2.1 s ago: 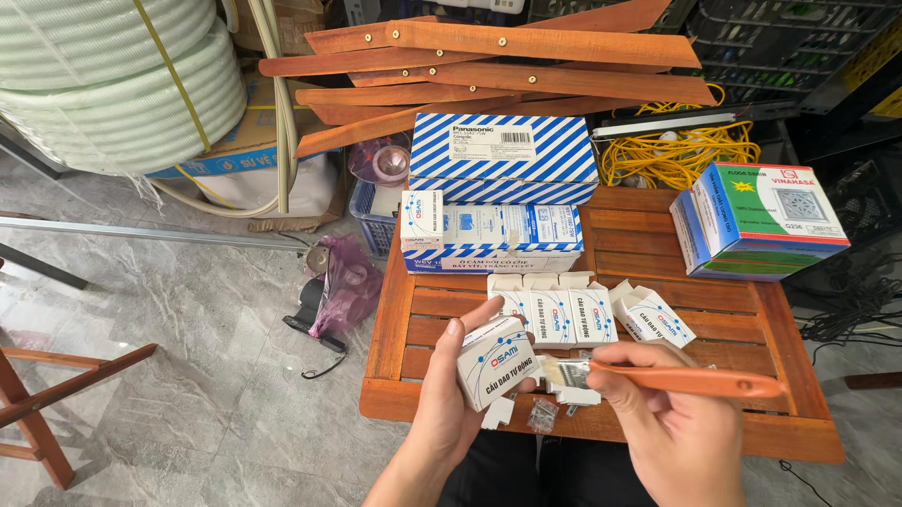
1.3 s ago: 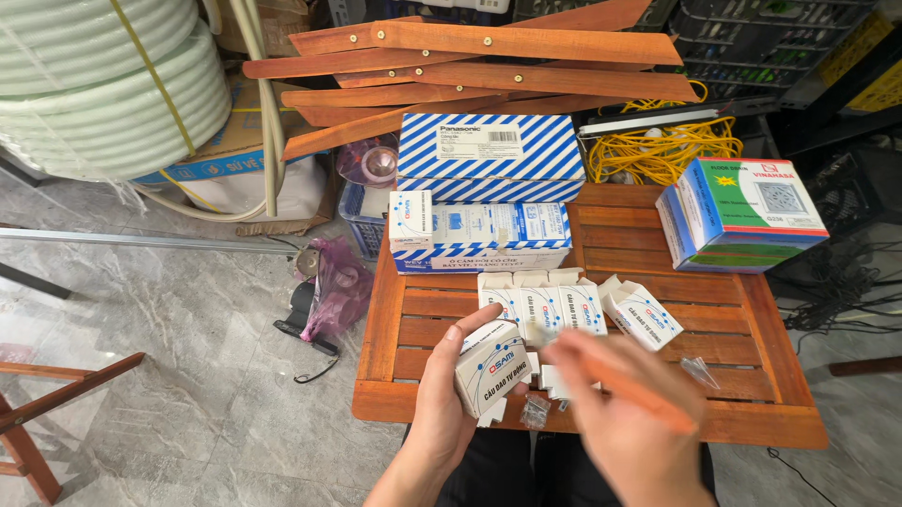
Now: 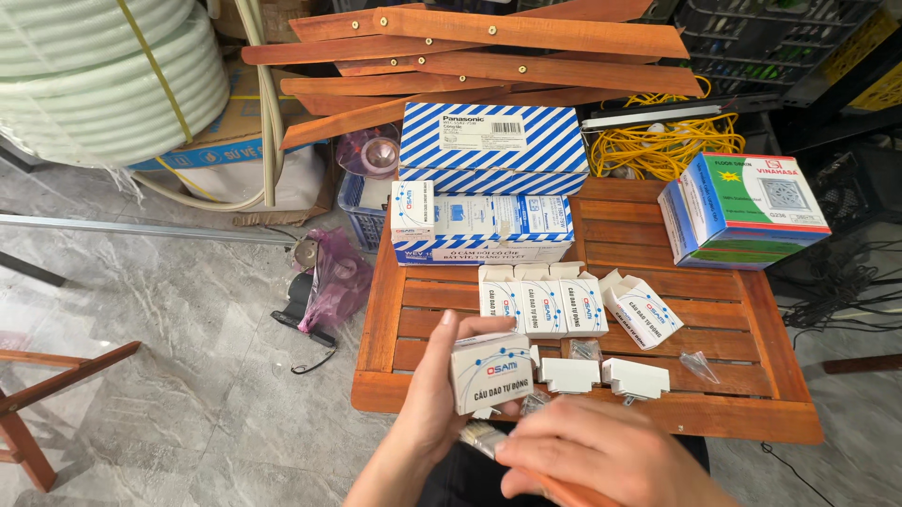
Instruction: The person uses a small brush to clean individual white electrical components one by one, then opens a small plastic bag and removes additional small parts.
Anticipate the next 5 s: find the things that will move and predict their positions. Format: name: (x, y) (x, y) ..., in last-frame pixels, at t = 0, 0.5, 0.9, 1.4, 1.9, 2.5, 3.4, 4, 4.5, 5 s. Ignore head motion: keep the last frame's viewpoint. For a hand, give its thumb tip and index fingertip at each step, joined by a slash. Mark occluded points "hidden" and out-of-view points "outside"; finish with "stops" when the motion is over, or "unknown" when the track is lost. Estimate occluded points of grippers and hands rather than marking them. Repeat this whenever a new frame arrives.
small paintbrush with orange wooden handle: (543, 476) (582, 417) (595, 434) (635, 440) (655, 380) (577, 463) (604, 459) (615, 488) (698, 394) (571, 438)
small white Osami carton: (492, 372) (495, 381) (494, 377) (480, 374) (477, 358) (479, 367) (485, 381) (487, 384) (500, 379) (502, 363)
left hand: (453, 314)/(514, 326) (462, 319)/(521, 344) (456, 319)/(517, 336) (476, 356)/(485, 352) (459, 320)/(475, 339) (459, 332)/(479, 345) (478, 340)/(495, 341) (469, 339)/(512, 331) (495, 390)/(511, 335) (464, 348)/(518, 309)
right hand: (502, 482)/(502, 457) (532, 390)/(531, 364) (542, 435)/(532, 406) (584, 463)/(571, 434) (585, 357)/(599, 342) (491, 447)/(512, 420) (535, 441)/(528, 408) (551, 496)/(537, 457) (614, 384)/(621, 365) (494, 415)/(516, 399)

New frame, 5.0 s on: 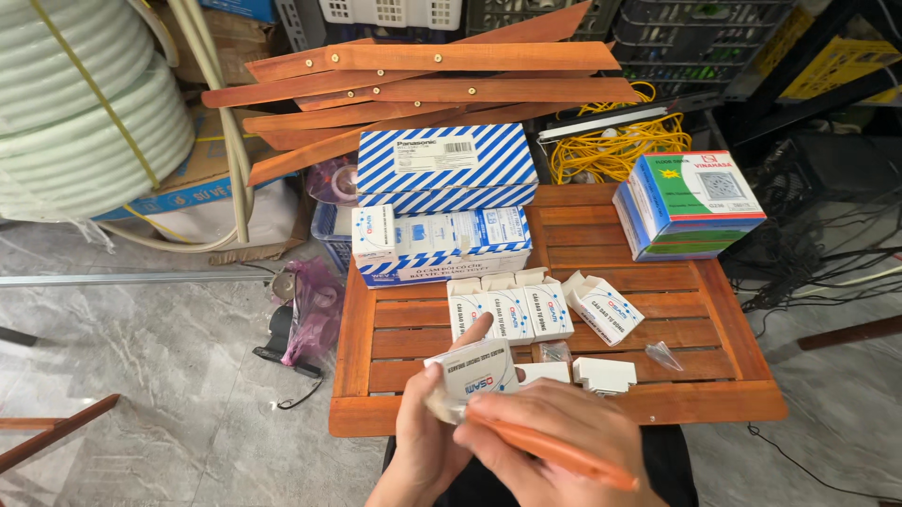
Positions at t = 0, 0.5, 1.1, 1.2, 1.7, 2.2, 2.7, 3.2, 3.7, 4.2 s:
small paintbrush with orange wooden handle: (528, 439) (534, 436) (595, 400) (612, 377) (547, 479) (578, 427) (651, 379) (593, 430) (587, 444) (615, 407)
small white Osami carton: (472, 375) (467, 379) (453, 380) (455, 381) (478, 395) (471, 394) (463, 396) (464, 381) (463, 389) (455, 381)
left hand: (432, 363)/(485, 320) (422, 361)/(480, 317) (401, 354)/(469, 316) (404, 351)/(475, 315) (431, 355)/(504, 333) (443, 378)/(498, 333) (442, 389)/(476, 362) (453, 370)/(480, 333) (453, 380)/(484, 336) (438, 366)/(467, 338)
right hand: (455, 425)/(474, 408) (459, 426)/(473, 407) (543, 390)/(537, 375) (561, 361)/(567, 358) (489, 475)/(484, 459) (525, 433)/(510, 410) (571, 382)/(575, 355) (510, 415)/(528, 403) (498, 437)/(506, 425) (550, 393)/(552, 383)

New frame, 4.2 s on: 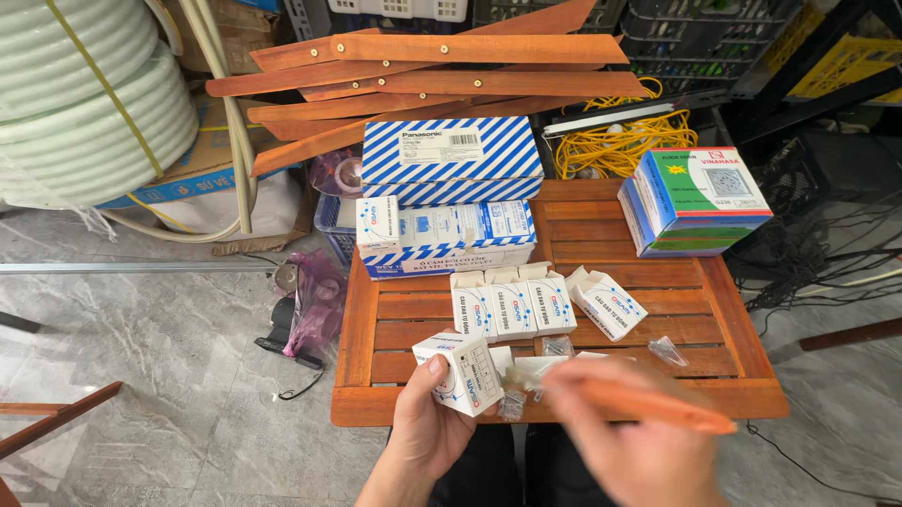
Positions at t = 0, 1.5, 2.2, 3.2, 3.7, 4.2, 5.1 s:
small paintbrush with orange wooden handle: (620, 399) (665, 398) (652, 401) (626, 377) (607, 379) (627, 376) (547, 479)
small white Osami carton: (459, 372) (484, 363) (476, 359) (466, 363) (460, 366) (457, 365) (478, 367)
left hand: (442, 357)/(471, 330) (472, 359)/(502, 342) (430, 332)/(480, 322) (427, 348)/(465, 324) (415, 347)/(454, 328) (408, 343)/(456, 325) (425, 336)/(485, 330)
right hand: (556, 384)/(557, 374) (605, 409)/(605, 393) (593, 401)/(596, 386) (581, 363)/(582, 354) (560, 369)/(563, 350) (579, 359)/(581, 352) (530, 477)/(509, 465)

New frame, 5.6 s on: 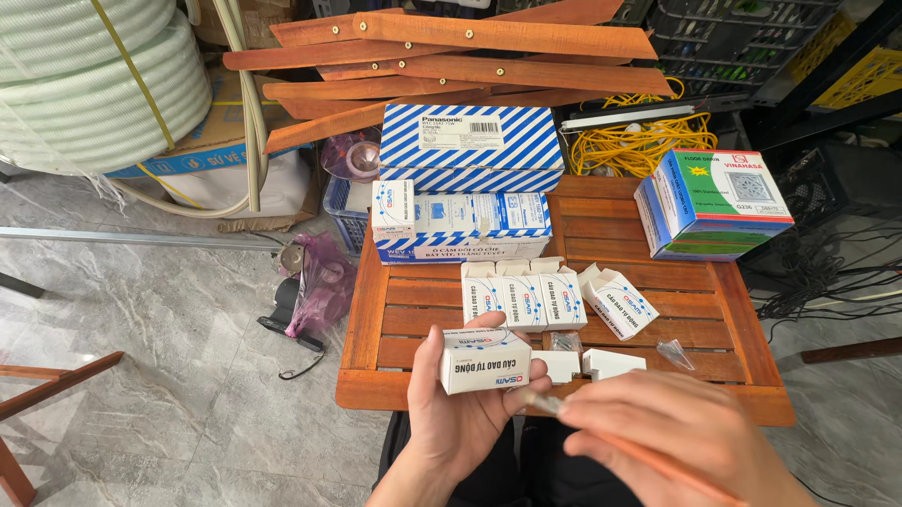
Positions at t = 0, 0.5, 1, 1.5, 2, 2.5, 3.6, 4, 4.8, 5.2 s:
small paintbrush with orange wooden handle: (629, 449) (681, 413) (682, 427) (677, 421) (570, 431) (563, 421) (600, 395) (607, 390) (653, 366) (654, 313)
small white Osami carton: (485, 361) (494, 358) (482, 356) (506, 364) (524, 348) (523, 342) (515, 347) (520, 344) (520, 341) (512, 323)
left hand: (437, 327)/(500, 319) (478, 357)/(501, 317) (531, 376)/(445, 315) (529, 364)/(497, 338) (528, 365)/(515, 329) (527, 359)/(513, 321) (523, 359)/(528, 328) (518, 369)/(518, 323) (521, 361)/(514, 324) (479, 338)/(502, 318)
right hand: (566, 447)/(564, 415) (617, 403)/(614, 378) (613, 405)/(618, 381) (619, 399)/(619, 388) (508, 410)/(524, 385) (507, 407)/(520, 380) (552, 366)/(542, 348) (563, 385)/(554, 362) (622, 359)/(595, 346) (629, 329)/(608, 357)

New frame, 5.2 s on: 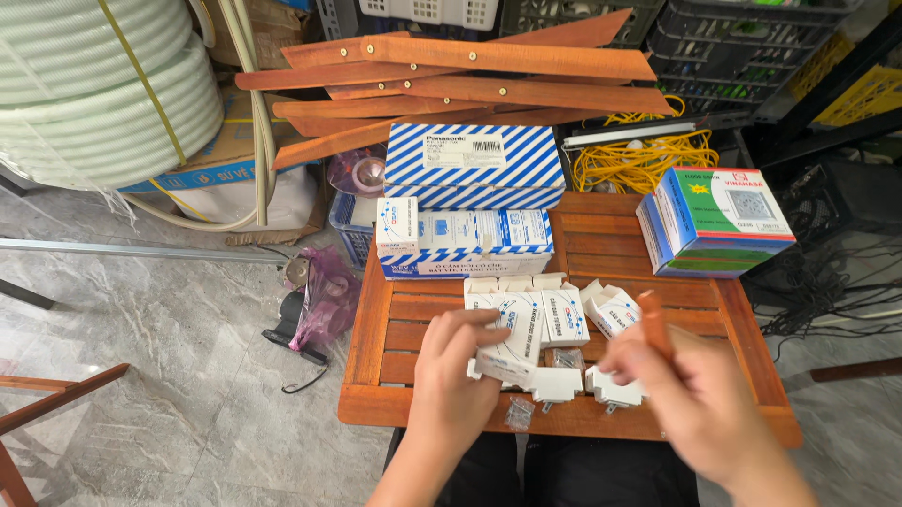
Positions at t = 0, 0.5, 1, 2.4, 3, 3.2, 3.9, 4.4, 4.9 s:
small paintbrush with orange wooden handle: (653, 331) (510, 278) (454, 205) (663, 381) (634, 391) (646, 396) (643, 396) (641, 388) (687, 405)
small white Osami carton: (510, 339) (474, 332) (444, 236) (433, 222) stops
white circuit breaker: (442, 400) (442, 400) (442, 400) (465, 399) (564, 387) (566, 387) (566, 387) (568, 388) (551, 373)
left hand: (478, 354)/(501, 334) (454, 354)/(466, 334) (430, 266)/(378, 227) (457, 436)/(463, 391) (563, 439)/(548, 379) (566, 424)/(552, 378) (574, 423)/(553, 383) (576, 420)/(559, 379) (554, 408)/(538, 379)
right hand: (627, 347)/(607, 375) (476, 370)/(509, 316) (456, 262)/(472, 231) (645, 400)/(648, 435) (580, 413)/(643, 326) (585, 413)/(634, 417) (591, 402)/(640, 428) (573, 418)/(627, 411) (685, 400)/(645, 405)

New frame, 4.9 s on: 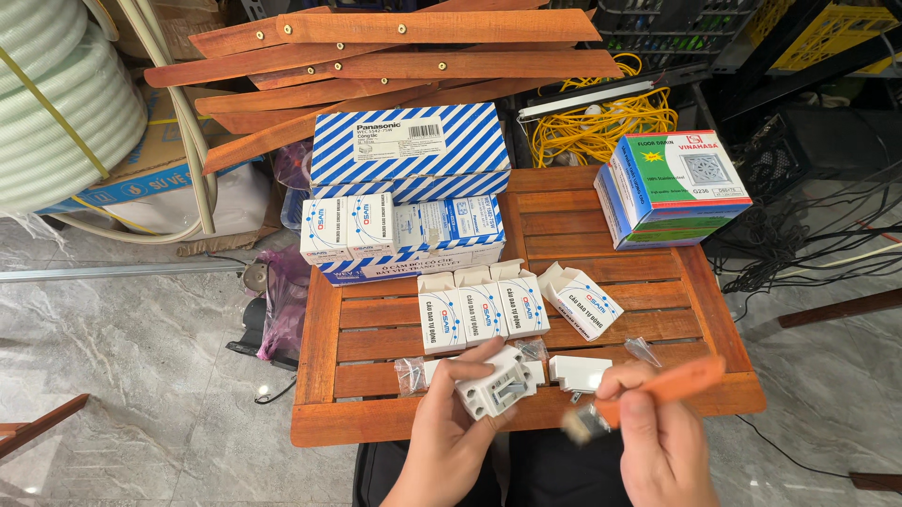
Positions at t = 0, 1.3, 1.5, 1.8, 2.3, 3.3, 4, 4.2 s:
small paintbrush with orange wooden handle: (644, 396) (628, 391) (600, 406) (571, 413) (571, 439) (577, 431) (585, 442) (616, 408)
white circuit breaker: (496, 384) (499, 352) (509, 356) (504, 359) (499, 359) (502, 360) (506, 369) (506, 370)
left hand: (512, 411)/(491, 383) (508, 375)/(497, 340) (519, 380)/(506, 346) (503, 386)/(504, 347) (503, 379)/(500, 346) (503, 383)/(506, 344) (511, 391)/(507, 358) (512, 392)/(509, 353)
right hand: (640, 393)/(604, 398) (592, 372)/(579, 361) (565, 386)/(559, 375) (531, 400)/(524, 384) (527, 414)/(525, 388) (558, 441)/(538, 403) (570, 439)/(534, 415) (587, 421)/(555, 386)

